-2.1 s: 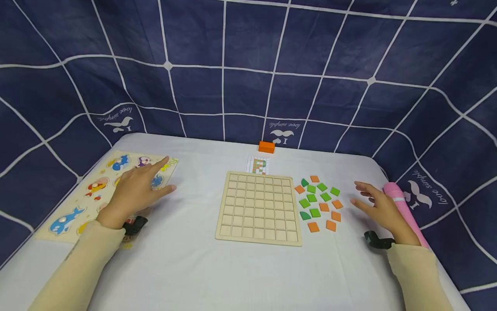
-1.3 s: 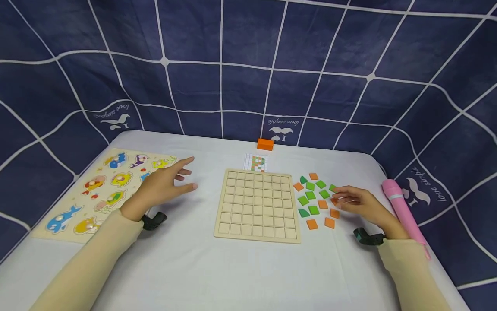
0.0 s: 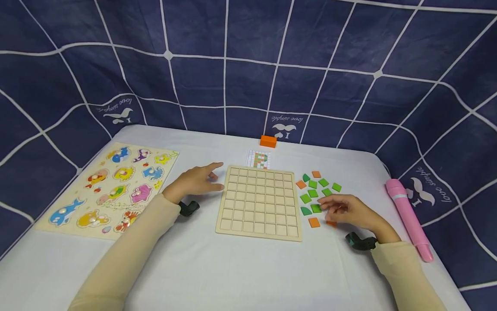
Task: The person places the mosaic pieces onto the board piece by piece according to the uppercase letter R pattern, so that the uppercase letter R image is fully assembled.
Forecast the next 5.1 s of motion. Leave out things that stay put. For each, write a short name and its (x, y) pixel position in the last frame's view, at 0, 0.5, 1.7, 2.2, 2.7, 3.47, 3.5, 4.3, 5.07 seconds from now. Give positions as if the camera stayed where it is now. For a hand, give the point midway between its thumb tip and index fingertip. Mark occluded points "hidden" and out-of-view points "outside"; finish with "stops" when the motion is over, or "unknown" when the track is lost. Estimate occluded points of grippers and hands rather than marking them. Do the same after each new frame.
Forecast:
orange square tile: (315, 222) (315, 222) (315, 222) (314, 223) (314, 216) (302, 199) (301, 199) (282, 188) (267, 181)
right hand: (323, 213) (320, 219) (317, 225) (317, 227) (317, 221) (306, 203) (305, 202) (284, 190) (268, 182)

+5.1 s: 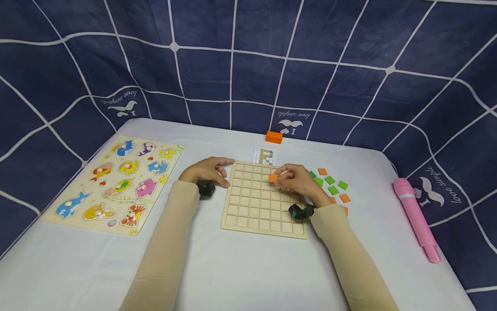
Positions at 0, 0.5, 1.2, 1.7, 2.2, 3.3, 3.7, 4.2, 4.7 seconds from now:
orange square tile: (273, 178) (265, 175) (259, 175) stops
right hand: (274, 179) (266, 177) (257, 176) (256, 177) (257, 176) (290, 179) (300, 183) (311, 188) (325, 192)

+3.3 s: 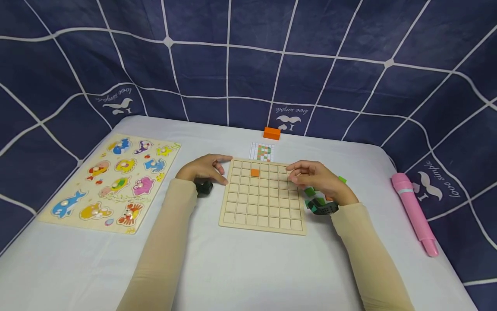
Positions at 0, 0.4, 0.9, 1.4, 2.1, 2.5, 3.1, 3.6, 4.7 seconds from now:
light green square tile: hidden (320, 201) (320, 201) (320, 201) (320, 201) (320, 201) (320, 201) (320, 201) (318, 191)
right hand: (288, 176) (299, 179) (309, 184) (323, 189) (327, 193) (325, 198) (323, 204) (323, 204) (322, 194)

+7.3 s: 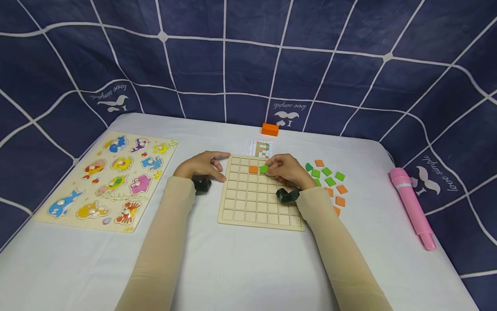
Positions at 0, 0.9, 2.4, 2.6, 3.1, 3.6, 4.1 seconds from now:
right hand: (264, 171) (267, 171) (316, 181) (321, 183) (335, 190) (339, 203) (338, 212)

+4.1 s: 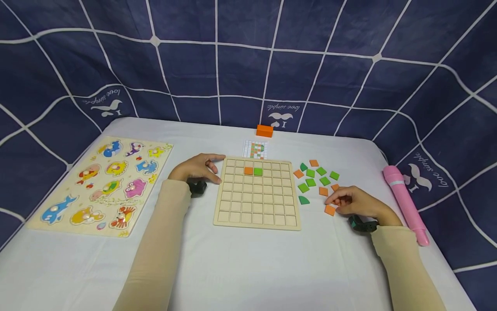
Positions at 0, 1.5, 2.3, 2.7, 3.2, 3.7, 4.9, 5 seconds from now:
orange square tile: (330, 210) (327, 199) (322, 193) (314, 188) (303, 180) (293, 175) (272, 171) (270, 171)
right hand: (332, 211) (331, 204) (327, 197) (318, 191) (308, 183) (296, 177) (272, 173) (271, 172)

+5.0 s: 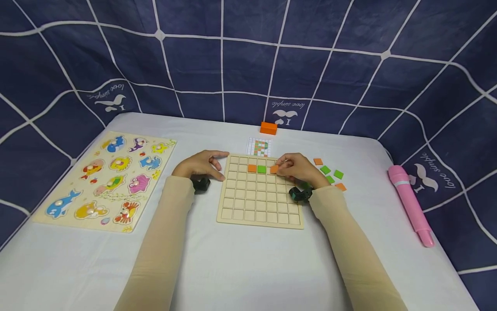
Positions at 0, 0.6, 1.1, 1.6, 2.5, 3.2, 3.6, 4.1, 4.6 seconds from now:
right hand: (275, 171) (271, 171) (274, 170) (288, 174) (309, 197) (308, 201) stops

